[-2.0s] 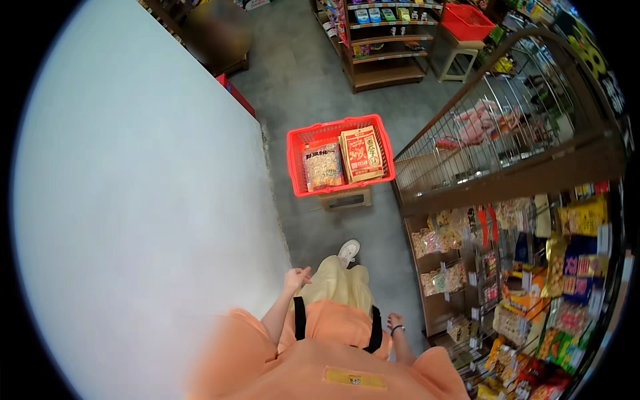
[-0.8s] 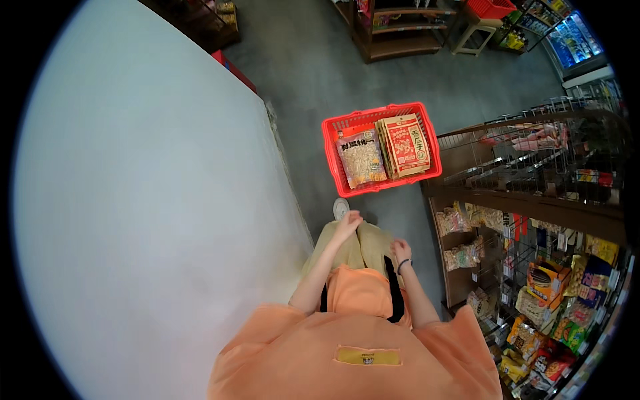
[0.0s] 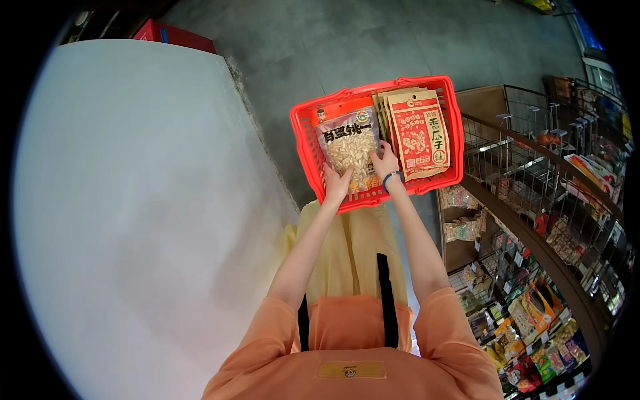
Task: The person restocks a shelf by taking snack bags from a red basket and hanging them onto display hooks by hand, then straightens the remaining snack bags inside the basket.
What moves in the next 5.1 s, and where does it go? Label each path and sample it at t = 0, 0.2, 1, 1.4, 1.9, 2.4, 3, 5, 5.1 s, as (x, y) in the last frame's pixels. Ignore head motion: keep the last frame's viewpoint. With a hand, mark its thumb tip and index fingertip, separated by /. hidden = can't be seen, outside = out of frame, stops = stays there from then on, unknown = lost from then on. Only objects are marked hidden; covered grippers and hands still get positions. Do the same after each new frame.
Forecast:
clear sunflower seed bag with orange top: (349, 144) (347, 146) (350, 158) (350, 193) (373, 255) (396, 307) (427, 342) (498, 250) (498, 250)
left hand: (353, 167)/(322, 162) (351, 170)/(325, 162) (352, 192)/(327, 181) (340, 231)/(323, 208) (348, 273)/(344, 247) (366, 301)/(367, 274) (431, 331)/(431, 324) (510, 239)/(520, 229) (511, 239)/(521, 231)
right hand: (369, 152)/(381, 142) (361, 152)/(378, 142) (365, 171)/(369, 163) (362, 229)/(371, 204) (374, 281)/(387, 257) (411, 320)/(409, 315) (425, 341)/(422, 337) (513, 251)/(515, 246) (513, 250)/(514, 245)

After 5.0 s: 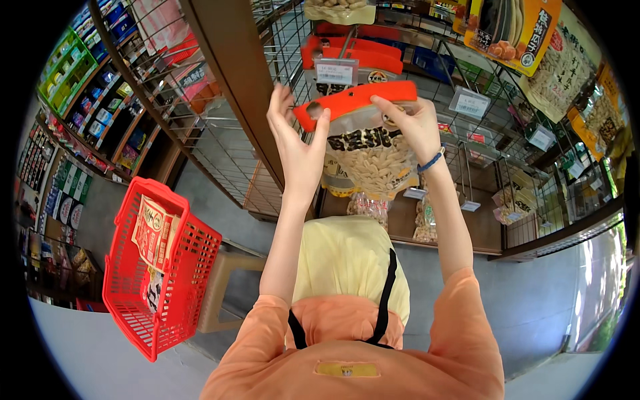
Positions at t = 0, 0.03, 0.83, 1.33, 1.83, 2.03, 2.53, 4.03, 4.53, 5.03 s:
clear sunflower seed bag with orange top: (366, 143) (368, 142) (363, 124) (359, 120) (356, 121) (348, 119) (345, 111) (347, 109) stops
left hand: (325, 111)/(297, 90) (328, 110)/(300, 88) (324, 86)/(316, 76) (324, 79)/(325, 66) (332, 85)/(314, 55) (331, 101)/(288, 77) (333, 95)/(292, 71) (335, 103)/(296, 83) (333, 161)/(306, 136) (294, 154)/(247, 138)
right hand: (377, 101)/(374, 100) (377, 103)/(375, 102) (364, 84)/(362, 81) (365, 78)/(362, 76) (369, 82)/(366, 78) (367, 79)/(363, 79) (369, 72)/(366, 72) (367, 95)/(367, 90) (367, 132)/(373, 120) (368, 223)/(376, 206)

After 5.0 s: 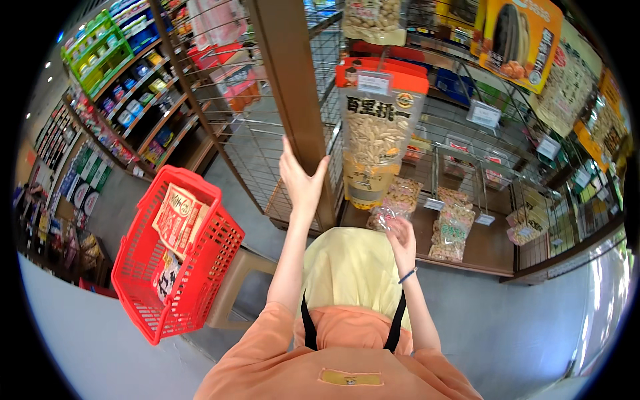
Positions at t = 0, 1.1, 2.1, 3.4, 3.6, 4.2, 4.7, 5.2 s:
red and grey seed bag with large black characters: (167, 277) (167, 277) (167, 277) (165, 289) (189, 284) (187, 297) (147, 287) (154, 278)
left hand: (325, 160)/(283, 140) outside (262, 376)/(256, 369) (178, 309)/(179, 320) (194, 301)/(197, 321) (186, 310)/(191, 321) (153, 318)/(156, 326) (144, 323)/(157, 315)
right hand: (387, 232)/(396, 218) (192, 278)/(177, 268) (191, 267)/(207, 266) (169, 281)/(168, 272) (185, 282)/(196, 265) (190, 288)/(210, 272) (148, 273)/(162, 265) (169, 264)/(182, 270)

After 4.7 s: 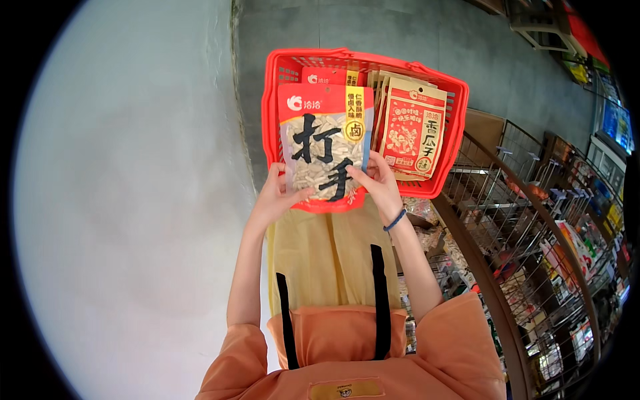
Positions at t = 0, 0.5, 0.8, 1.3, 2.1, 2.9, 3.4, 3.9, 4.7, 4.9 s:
red and grey seed bag with large black characters: (324, 147) (363, 221) (344, 267) (356, 320) (357, 353) (375, 340) (393, 311) (419, 285) (424, 280) (429, 281)
left hand: (310, 190)/(292, 172) (339, 259)/(333, 226) (319, 295)/(322, 261) (333, 329)/(346, 308) (372, 364)/(369, 356) (392, 342)/(389, 335) (408, 310)/(405, 300) (432, 282)/(432, 277) (437, 281)/(439, 275) (439, 285)/(441, 279)
right hand: (350, 170)/(359, 153) (380, 229)/(377, 223) (364, 273)/(359, 266) (363, 332)/(365, 320) (359, 355)/(360, 350) (384, 347)/(381, 343) (400, 319)/(395, 315) (421, 294)/(426, 292) (425, 288)/(433, 292) (433, 292)/(437, 289)

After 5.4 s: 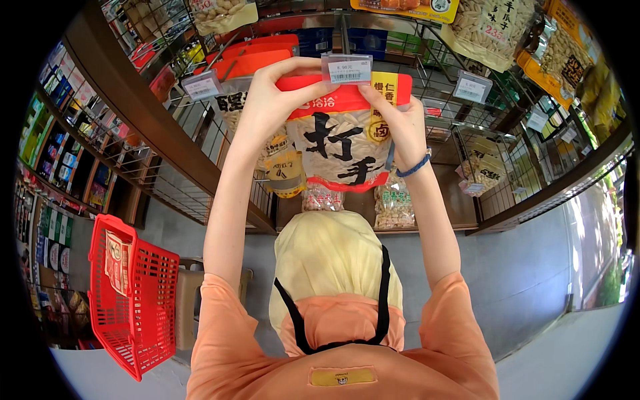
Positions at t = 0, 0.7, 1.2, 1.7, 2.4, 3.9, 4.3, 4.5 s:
red and grey seed bag with large black characters: (343, 133) (339, 118) (339, 106) (345, 79) (341, 71) (331, 79) stops
left hand: (329, 89)/(325, 66) (323, 69)/(329, 58) (329, 66)/(302, 44) (340, 63)/(308, 34) (337, 68)/(317, 38) (255, 259)/(255, 255) (245, 337)/(245, 332) outside
right hand: (366, 92)/(364, 87) (372, 75)/(367, 74) (363, 63)/(362, 67) (359, 46)/(360, 50) (361, 52)/(360, 60) (336, 255)/(332, 252) (347, 322)/(354, 317) (380, 347)/(389, 341)

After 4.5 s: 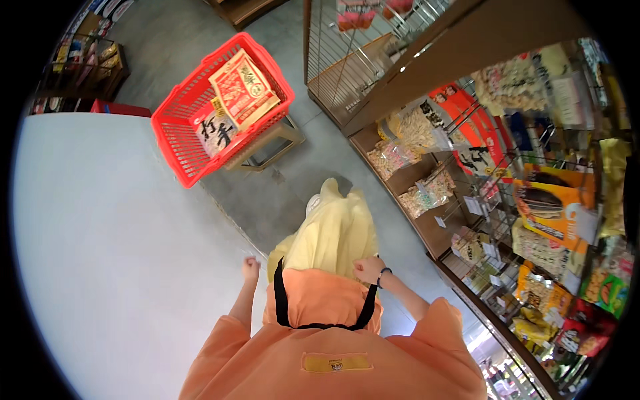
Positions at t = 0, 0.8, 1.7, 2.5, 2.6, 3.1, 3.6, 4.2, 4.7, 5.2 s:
red and grey seed bag with large black characters: (215, 130) (215, 130) (215, 130) (215, 130) (215, 130) (223, 135) (222, 132) (192, 123) (194, 165) (207, 252)
left hand: (255, 251)/(254, 249) (263, 304)/(258, 294) (201, 263)/(196, 252) (204, 184)/(203, 178) (207, 167)/(205, 163) (227, 152)/(221, 154) (224, 150)/(226, 154) (185, 153)/(192, 154) (189, 204)/(192, 198) (188, 261)/(195, 258)
right hand: (354, 266)/(359, 268) (385, 303)/(383, 303) (348, 257)/(348, 253) (234, 145)/(235, 139) (231, 139)/(234, 133) (239, 142)/(258, 131) (237, 144)/(255, 133) (210, 142)/(226, 130) (219, 187)/(231, 172) (237, 266)/(244, 262)

